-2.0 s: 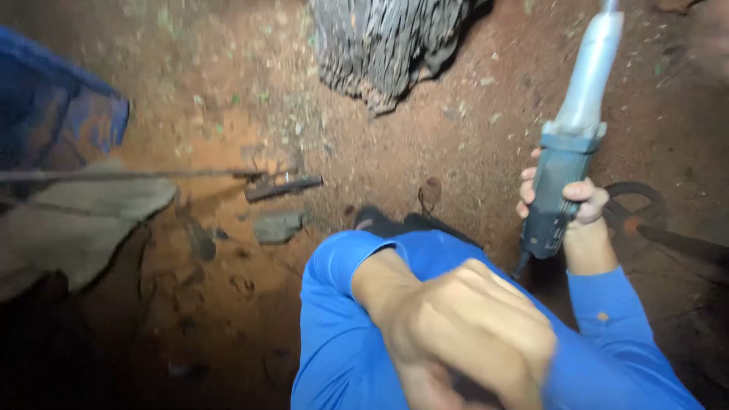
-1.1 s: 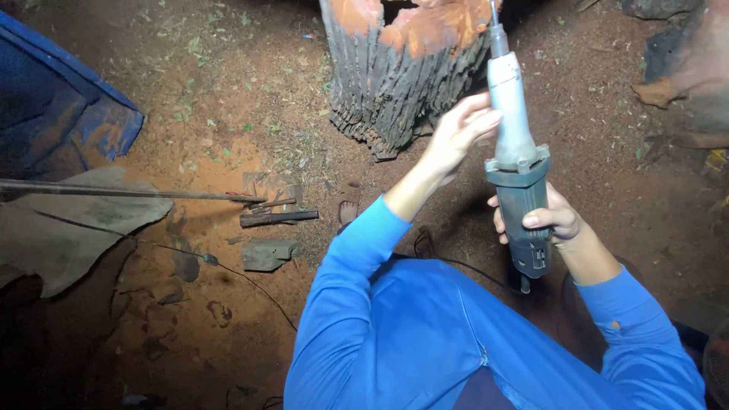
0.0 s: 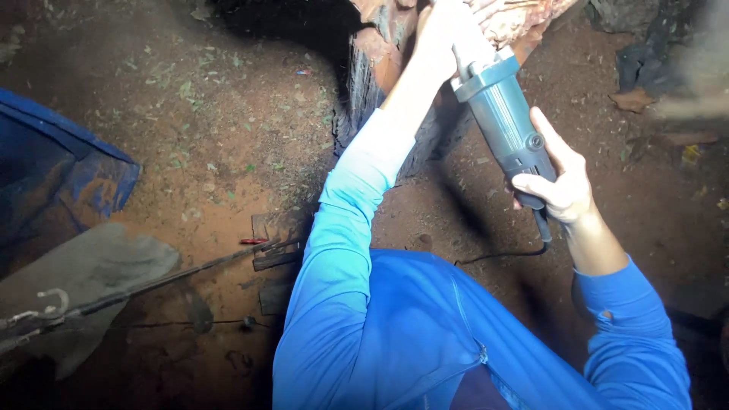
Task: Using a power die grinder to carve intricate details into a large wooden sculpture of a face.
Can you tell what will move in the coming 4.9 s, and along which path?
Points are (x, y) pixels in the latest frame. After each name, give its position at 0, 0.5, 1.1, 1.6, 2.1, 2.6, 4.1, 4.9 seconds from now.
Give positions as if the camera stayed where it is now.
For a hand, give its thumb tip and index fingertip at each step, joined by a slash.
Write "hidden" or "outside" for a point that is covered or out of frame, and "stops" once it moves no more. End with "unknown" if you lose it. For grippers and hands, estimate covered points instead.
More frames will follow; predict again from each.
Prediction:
teal and silver die grinder: (489, 82) (492, 80) (487, 93) (480, 89) (482, 90) (483, 92) (459, 105) (457, 106)
left hand: (484, 15)/(479, 12) (472, 10)/outside (469, 10)/outside (472, 3)/outside (470, 6)/(472, 8) (470, 8)/outside (481, 16)/(497, 7) (479, 16)/(497, 5)
right hand: (515, 183)/(532, 118) (518, 179)/(535, 109) (516, 185)/(533, 121) (499, 183)/(522, 118) (506, 185)/(525, 121) (511, 183)/(527, 120) (449, 201)/(490, 146) (444, 201)/(487, 148)

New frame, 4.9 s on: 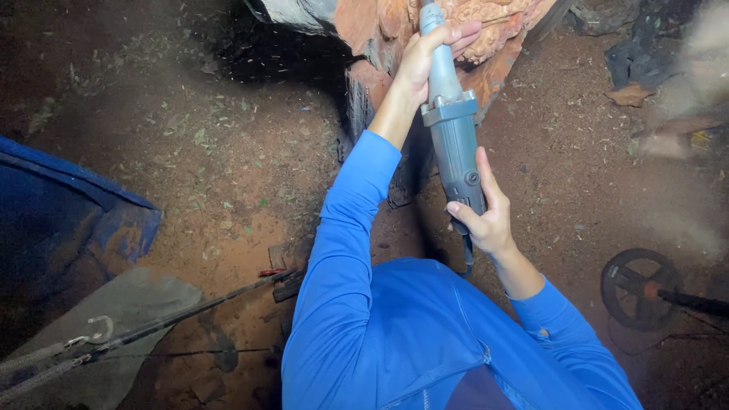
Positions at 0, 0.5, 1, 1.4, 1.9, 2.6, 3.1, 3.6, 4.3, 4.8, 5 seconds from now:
teal and silver die grinder: (451, 115) (456, 119) (457, 118) (456, 114) (459, 117) (459, 118) (459, 117) (452, 104) (459, 100) stops
left hand: (460, 35)/(475, 23) (462, 41)/(478, 29) (462, 38)/(478, 29) (464, 35)/(478, 29) (463, 37)/(478, 28) (465, 41)/(480, 30) (463, 39)/(478, 29) (453, 25)/(459, 25) (461, 19)/(469, 20) (458, 21)/(467, 21) (461, 19)/(457, 25)
right hand: (451, 203)/(484, 149) (459, 207)/(492, 150) (461, 204)/(493, 148) (460, 203)/(492, 148) (463, 204)/(494, 148) (461, 206)/(495, 151) (462, 205)/(493, 149) (462, 191)/(491, 133) (469, 189)/(497, 135) stops

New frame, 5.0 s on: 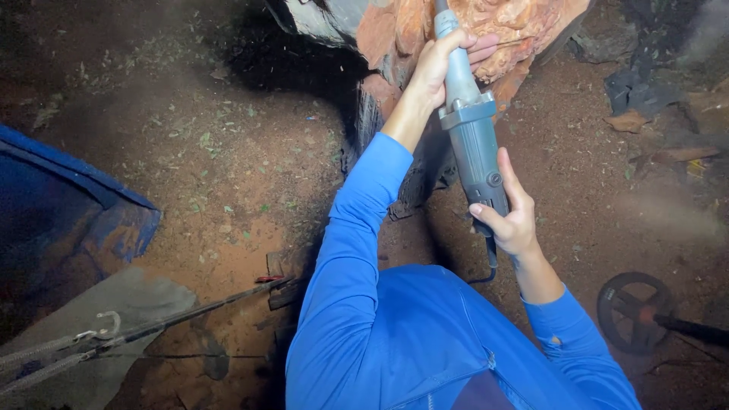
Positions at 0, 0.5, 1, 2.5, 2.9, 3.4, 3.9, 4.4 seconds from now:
teal and silver die grinder: (469, 117) (471, 120) (464, 151) (462, 131) (467, 131) (469, 133) (469, 133) (467, 140)
left hand: (475, 42)/(471, 47) (477, 44)/(493, 39) (473, 70)/(482, 68) (480, 55)/(505, 35) (496, 49)/(507, 34) (503, 53)/(511, 31) (503, 52)/(510, 32) (497, 54)/(506, 31)
right hand: (475, 205)/(506, 152) (477, 208)/(507, 154) (467, 231)/(495, 184) (452, 223)/(491, 169) (447, 225)/(493, 175) (448, 225)/(495, 177) (450, 227)/(496, 176) (451, 230)/(493, 182)

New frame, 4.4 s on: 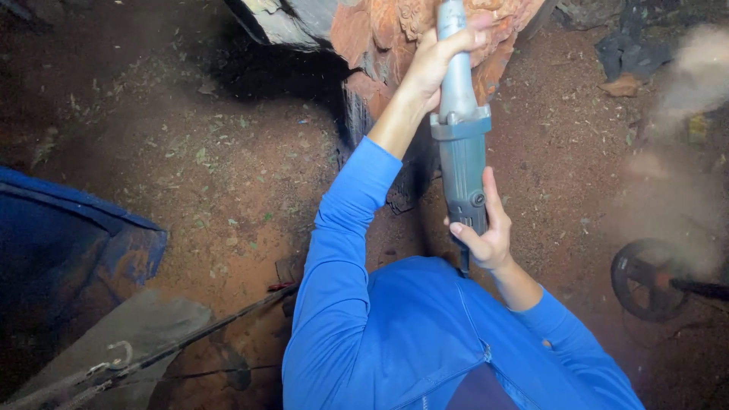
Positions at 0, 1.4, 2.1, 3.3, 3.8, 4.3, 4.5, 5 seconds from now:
teal and silver die grinder: (461, 131) (462, 113) (458, 109) (460, 116) stops
left hand: (483, 41)/(490, 16) (453, 40)/(463, 30) (449, 37)/(455, 34) (452, 44)/(468, 30) stops
right hand: (453, 224)/(492, 171) (488, 201)/(507, 143) (486, 197)/(506, 140) (488, 203)/(507, 145) stops

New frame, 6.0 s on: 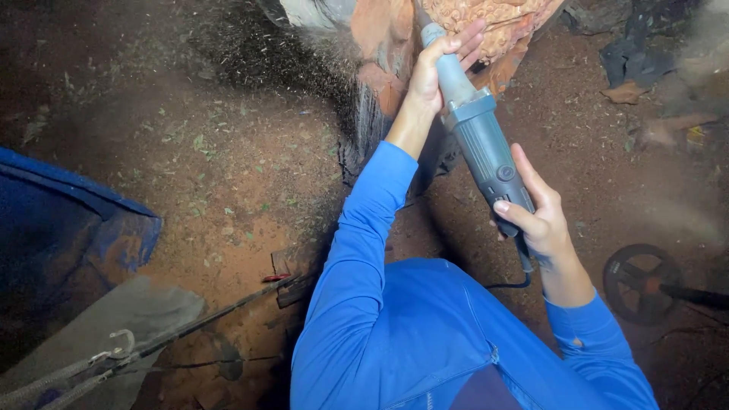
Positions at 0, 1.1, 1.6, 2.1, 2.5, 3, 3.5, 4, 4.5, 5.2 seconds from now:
right hand: (497, 205)/(519, 144) (492, 199)/(514, 143) (487, 201)/(512, 146) stops

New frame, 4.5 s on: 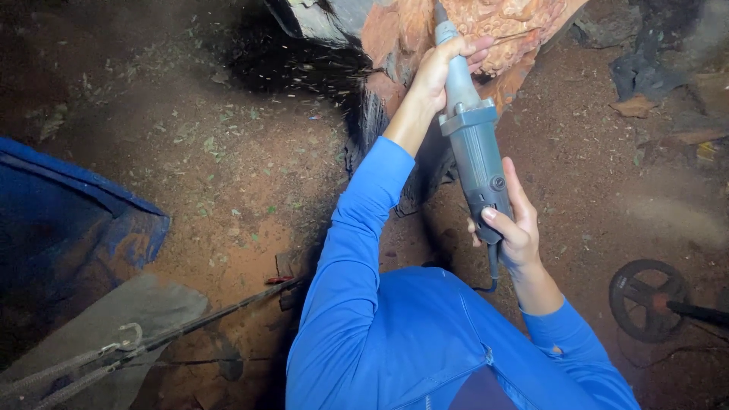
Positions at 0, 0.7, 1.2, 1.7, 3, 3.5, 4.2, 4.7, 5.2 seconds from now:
teal and silver die grinder: (469, 123) (471, 122) (473, 120) (484, 132) (480, 118) (479, 120) (479, 111) (479, 114) (479, 119)
left hand: (473, 50)/(485, 41) (473, 49)/(488, 38) (477, 44)/(485, 40) (482, 51)/(502, 42) (479, 44)/(496, 44) (479, 45)/(500, 44) (476, 36)/(489, 37) (476, 42)/(468, 49) (473, 47)/(492, 40)
right hand: (485, 211)/(512, 158) (489, 211)/(515, 157) (494, 208)/(514, 155) (503, 217)/(524, 165) (498, 200)/(522, 150) (496, 203)/(521, 153) (499, 197)/(522, 143) (500, 200)/(523, 146) (505, 203)/(523, 153)

